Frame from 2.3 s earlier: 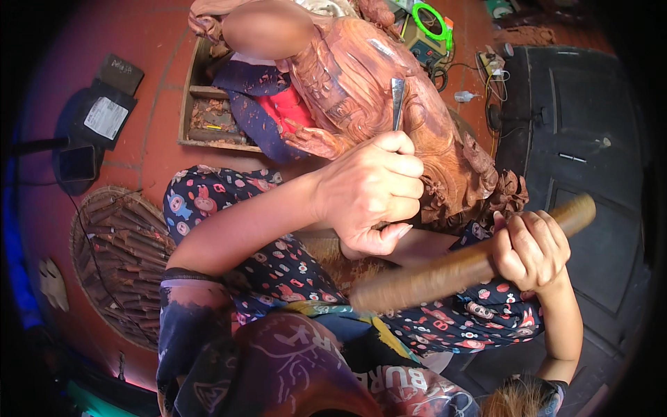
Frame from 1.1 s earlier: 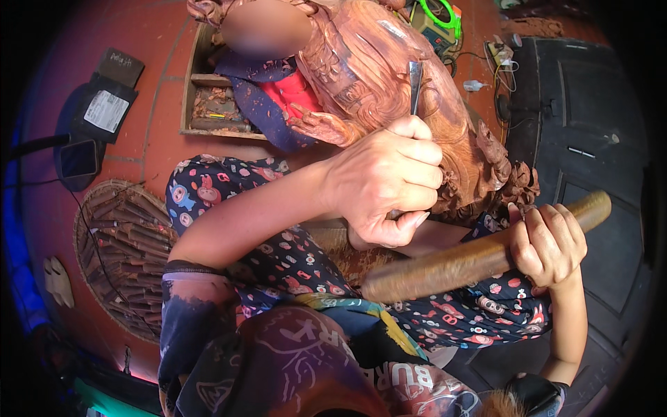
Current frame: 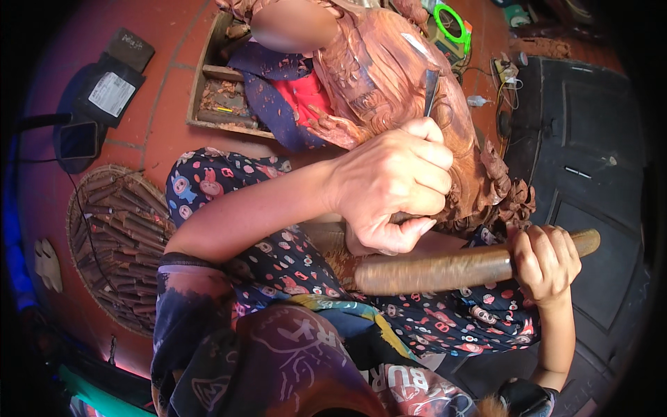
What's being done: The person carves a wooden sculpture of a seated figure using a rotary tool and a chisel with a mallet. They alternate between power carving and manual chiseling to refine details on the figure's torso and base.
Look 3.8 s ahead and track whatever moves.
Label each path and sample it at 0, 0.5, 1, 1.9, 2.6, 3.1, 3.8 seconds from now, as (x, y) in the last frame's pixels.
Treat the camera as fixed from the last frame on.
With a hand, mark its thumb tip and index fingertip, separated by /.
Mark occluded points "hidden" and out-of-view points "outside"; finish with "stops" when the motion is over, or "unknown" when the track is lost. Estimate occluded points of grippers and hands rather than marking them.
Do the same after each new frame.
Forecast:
wooden club mallet: (477, 266) (481, 274) (475, 287) (496, 281) (484, 263) (487, 281) (487, 266)
wide flat chisel: (426, 119) (416, 114) (428, 134) (429, 125) (424, 131) (428, 127) (423, 111)
left hand: (417, 223)/(402, 210) (424, 229)/(412, 213) (420, 233)/(412, 220) (434, 219)/(418, 209) (429, 230)/(414, 217) (425, 227)/(407, 212) (425, 215)/(407, 201)
right hand: (513, 246)/(518, 231) (516, 256)/(519, 229) (508, 257)/(508, 238) (522, 234)/(523, 230) (520, 239)/(517, 229) (517, 255)/(516, 234) (524, 238)/(523, 233)

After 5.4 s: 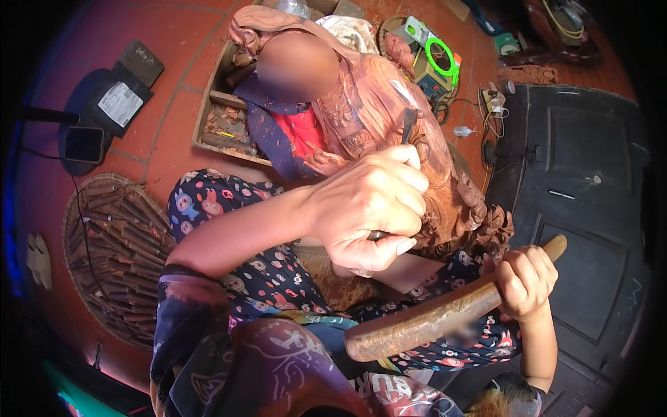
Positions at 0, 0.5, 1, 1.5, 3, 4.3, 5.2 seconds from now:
wooden club mallet: (459, 306) (451, 302) (451, 319) (450, 304) (492, 315) (506, 289) (506, 269)
wide flat chisel: (403, 146) (404, 154) (406, 137) (403, 158) (438, 185) (422, 161) (397, 153)
left hand: (394, 250)/(373, 231) (397, 255)/(379, 236) (401, 242)/(375, 224) (404, 254)/(388, 239) (473, 296)/(442, 265) (454, 263)/(429, 238) (463, 249)/(428, 229)
right hand: (497, 272)/(496, 263) (494, 277)/(492, 258) (501, 276)/(495, 259) (493, 276)/(490, 256) (512, 252)/(523, 252) (527, 213)/(535, 230) (512, 220)/(520, 225)

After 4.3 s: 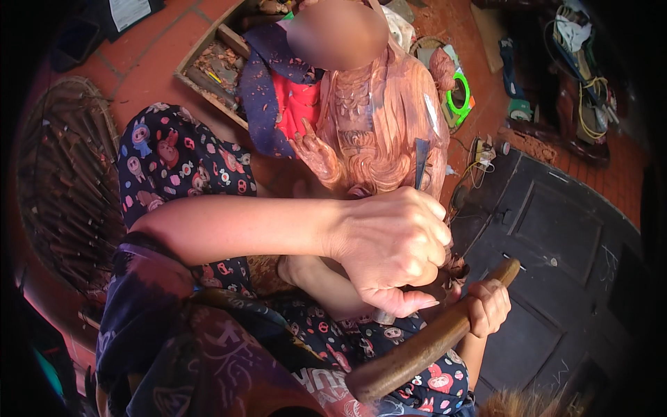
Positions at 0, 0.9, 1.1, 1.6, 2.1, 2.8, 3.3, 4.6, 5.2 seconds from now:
wooden club mallet: (440, 334) (446, 316) (433, 335) (435, 338) (439, 331) (445, 345) (447, 312) (441, 315) (436, 335)
wide flat chisel: (417, 190) (397, 171) (408, 201) (416, 192) (419, 183) (424, 187) (423, 176) (417, 187) (419, 202)
left hand: (412, 305)/(395, 271) (428, 295)/(399, 263) (416, 316)/(390, 282) (416, 310)/(394, 275) (426, 302)/(401, 266) (436, 315)/(407, 278) (444, 299)/(416, 268) (432, 289)/(410, 264) (430, 305)/(407, 282)
right hand: (484, 271)/(485, 289) (468, 272)/(474, 280) (465, 274)/(471, 285) (472, 280)/(475, 291) (468, 274)/(473, 286) (464, 276)/(470, 289) (460, 272)/(467, 285) (457, 270)/(466, 285) (452, 268)/(462, 283)

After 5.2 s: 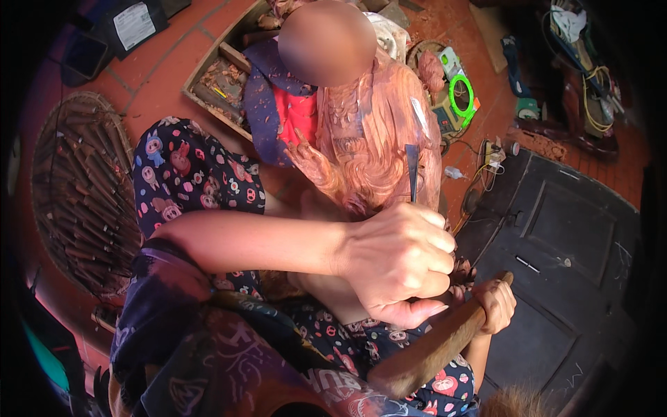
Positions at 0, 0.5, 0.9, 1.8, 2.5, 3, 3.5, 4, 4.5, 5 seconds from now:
wooden club mallet: (446, 338) (457, 316) (451, 323) (452, 327) (457, 312) (442, 321) (403, 315) (408, 304) (449, 293) (423, 306)
wide flat chisel: (413, 202) (409, 177) (406, 197) (397, 184) (412, 175) (367, 196) (167, 199) hidden hidden hidden
left hand: (428, 305)/(404, 282) (436, 286)/(409, 263) (436, 303)/(407, 277) (446, 287)/(411, 267) (449, 290)/(415, 265) (448, 311)/(405, 278) (173, 213)/(172, 196) (76, 232)/(70, 238) (75, 235)/(63, 246) (219, 238)/(210, 216)
right hand: (460, 269)/(471, 284) (457, 268)/(469, 283) (456, 267)/(469, 282) (466, 272)/(476, 284) (469, 272)/(478, 276) (452, 289)/(458, 277) (423, 315)/(413, 297) (417, 305)/(408, 293) (461, 282)/(458, 271) (437, 294)/(432, 272)

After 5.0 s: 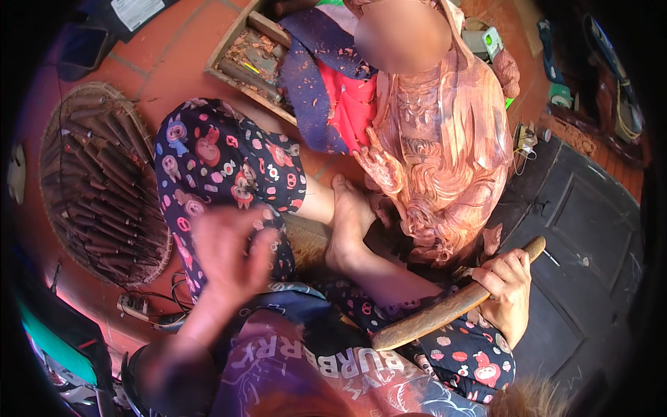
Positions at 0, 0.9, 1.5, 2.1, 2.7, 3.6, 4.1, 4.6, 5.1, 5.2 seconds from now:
wooden club mallet: (461, 301) (463, 295) (480, 304) (463, 305) (453, 295) (449, 278) (566, 317) (571, 279) stops
narrow carving gouge: hidden hidden hidden hidden hidden hidden (97, 225) (481, 261) (472, 228) (473, 227)
left hand: (260, 233)/(250, 213) (367, 246)/(358, 239) (338, 245)/(330, 240) (227, 206)/(231, 202) (103, 261)/(102, 256) (113, 243)/(116, 244) (114, 220)/(95, 207) (534, 340)/(540, 300) (566, 292)/(538, 260) (567, 292)/(539, 261)
right hand: (475, 292)/(473, 269) (474, 295)/(470, 273) (488, 306)/(492, 276) (479, 306)/(472, 283) (476, 288)/(468, 266) (446, 282)/(453, 255) (558, 272)/(560, 267) (553, 235)/(566, 240) (554, 252)/(564, 247) (555, 251)/(564, 245)

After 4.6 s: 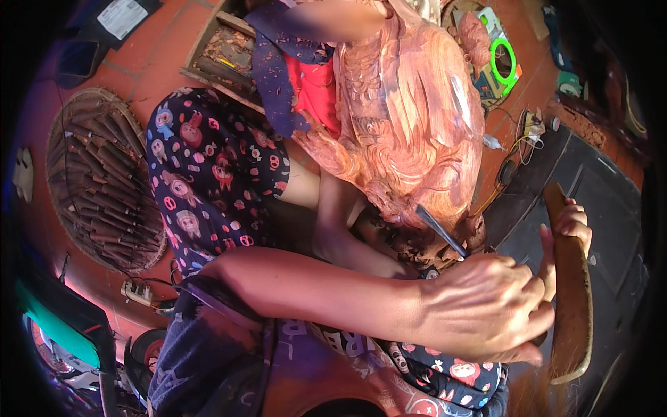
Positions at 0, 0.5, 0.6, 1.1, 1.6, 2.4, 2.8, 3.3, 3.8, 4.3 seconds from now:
wooden club mallet: (569, 281) (563, 281) (563, 283) (580, 279) (569, 286) (584, 312) (573, 308) (580, 291) (569, 296) (574, 294)
narrow carving gouge: (464, 254) (450, 216) (450, 215) (445, 206) (446, 214) (451, 217) (444, 213) (444, 213) (435, 219) (464, 285)
left hand: (519, 349)/(530, 304) (557, 298)/(526, 257) (558, 298)/(527, 258) (560, 290)/(527, 252) (551, 305)/(513, 273) (549, 306)/(522, 275) (548, 304)/(518, 268) (547, 292)/(508, 270) (527, 310)/(507, 274) (500, 365)/(499, 335)
right hand: (550, 230)/(565, 237) (550, 249)/(562, 244) (551, 249)/(562, 242) (566, 250)/(571, 231) (561, 267)/(563, 233) (569, 275)/(572, 259) (565, 282)/(572, 244) (563, 261)/(568, 226) (555, 231)/(566, 240) (550, 231)/(563, 242)

